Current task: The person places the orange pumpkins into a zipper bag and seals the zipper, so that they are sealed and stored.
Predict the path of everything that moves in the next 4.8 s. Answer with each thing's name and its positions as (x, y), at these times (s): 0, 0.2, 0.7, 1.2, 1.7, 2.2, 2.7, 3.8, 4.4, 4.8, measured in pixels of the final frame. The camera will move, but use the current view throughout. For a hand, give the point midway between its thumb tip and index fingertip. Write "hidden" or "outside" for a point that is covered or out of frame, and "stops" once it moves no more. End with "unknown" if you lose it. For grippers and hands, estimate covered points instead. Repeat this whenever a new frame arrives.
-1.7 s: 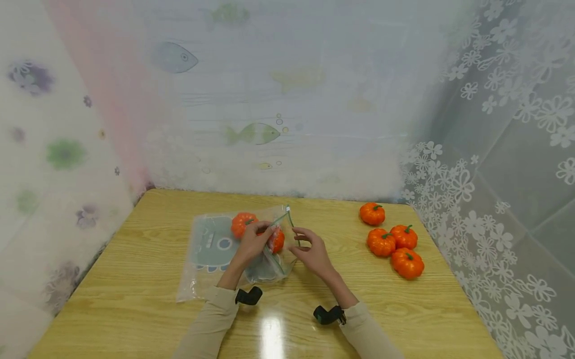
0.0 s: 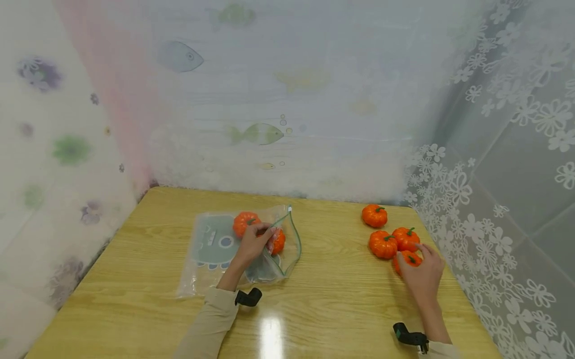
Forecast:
small orange pumpkin: (274, 240) (274, 240) (274, 240) (274, 240) (274, 240) (274, 240) (274, 240) (274, 240) (271, 236) (265, 232)
small orange pumpkin: (408, 264) (408, 264) (409, 264) (413, 265) (400, 258) (367, 260) (334, 268) (292, 258) (288, 252) (287, 246)
right hand: (403, 248) (409, 257) (407, 261) (411, 261) (397, 255) (366, 258) (334, 265) (292, 255) (289, 248) (285, 242)

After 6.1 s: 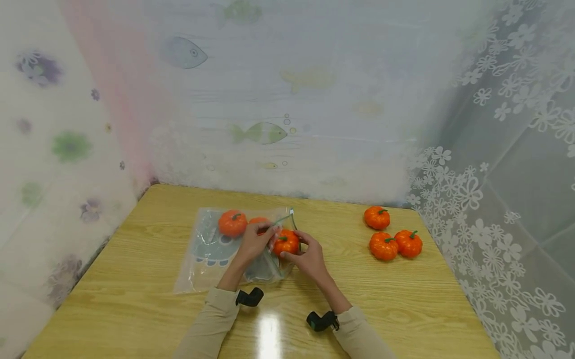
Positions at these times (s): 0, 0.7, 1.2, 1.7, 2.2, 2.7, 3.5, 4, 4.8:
small orange pumpkin: (233, 223) (225, 226) (218, 227) stops
small orange pumpkin: (259, 230) (254, 228) (248, 228) stops
small orange pumpkin: (286, 243) (283, 236) (277, 233) (272, 234) stops
right hand: (284, 241) (280, 232) (277, 230) (275, 232) (292, 237) (332, 242) (392, 245) (389, 247) (386, 246)

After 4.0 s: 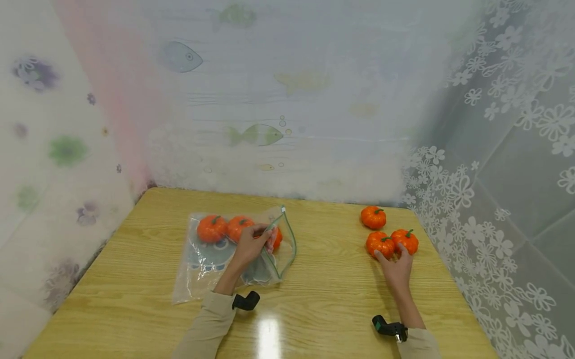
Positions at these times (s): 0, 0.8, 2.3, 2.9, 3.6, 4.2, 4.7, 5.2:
small orange pumpkin: (380, 245) (380, 246) (340, 260) (303, 263) (287, 267) (282, 266) (273, 264) (268, 266)
right hand: (385, 246) (383, 245) (342, 258) (307, 262) (291, 263) (280, 260) (275, 258) (271, 258)

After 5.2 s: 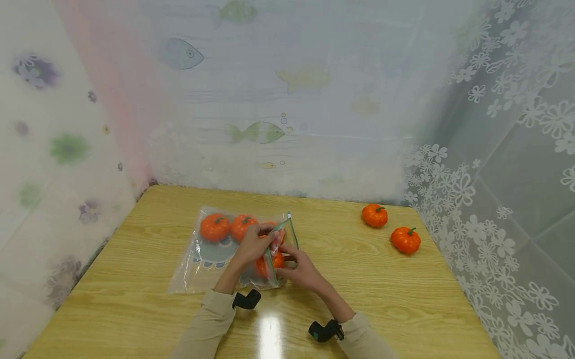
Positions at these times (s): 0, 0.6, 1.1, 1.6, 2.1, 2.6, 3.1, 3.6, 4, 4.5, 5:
small orange pumpkin: (269, 264) (261, 266) (254, 268) stops
left hand: (278, 232) (276, 230) (274, 229) (272, 229) (272, 229) (271, 229) (271, 229) (272, 234) (273, 234) (272, 231) (271, 223)
right hand: (271, 256) (268, 259) (262, 261) (271, 254) (318, 244) (367, 242) (403, 245) (419, 243) (415, 242) (412, 240) (406, 238)

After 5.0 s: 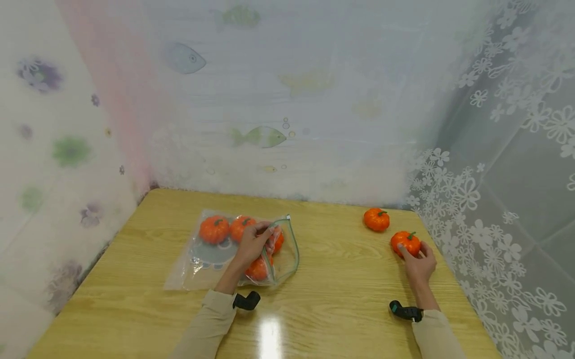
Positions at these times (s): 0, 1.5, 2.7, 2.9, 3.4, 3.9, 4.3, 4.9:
clear plastic zipper bag: (234, 251) (235, 252) (237, 236) (237, 236) (235, 235) (234, 234) stops
small orange pumpkin: (258, 267) (258, 267) (258, 267) (258, 267) (258, 267) (249, 243) (239, 240) (235, 242)
small orange pumpkin: (405, 244) (362, 250) (310, 261) (304, 259) (288, 255) (277, 252) (270, 248) (265, 251)
left hand: (274, 226) (274, 227) (277, 217) (277, 216) (277, 218) (276, 216) stops
right hand: (409, 242) (365, 247) (313, 258) (307, 256) (291, 252) (278, 247) (271, 243) (270, 244)

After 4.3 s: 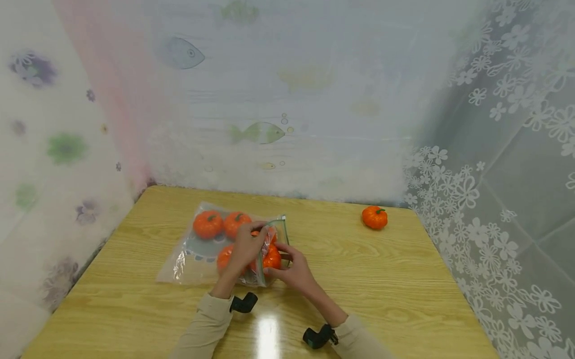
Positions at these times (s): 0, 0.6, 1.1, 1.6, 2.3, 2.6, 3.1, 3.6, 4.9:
small orange pumpkin: (232, 260) (228, 260) (223, 261) (216, 261) stops
small orange pumpkin: (266, 260) (261, 264) (256, 264) (248, 265) stops
right hand: (267, 255) (266, 256) (262, 259) (256, 256) (260, 253) (271, 250) (306, 243) (350, 239) (379, 223)

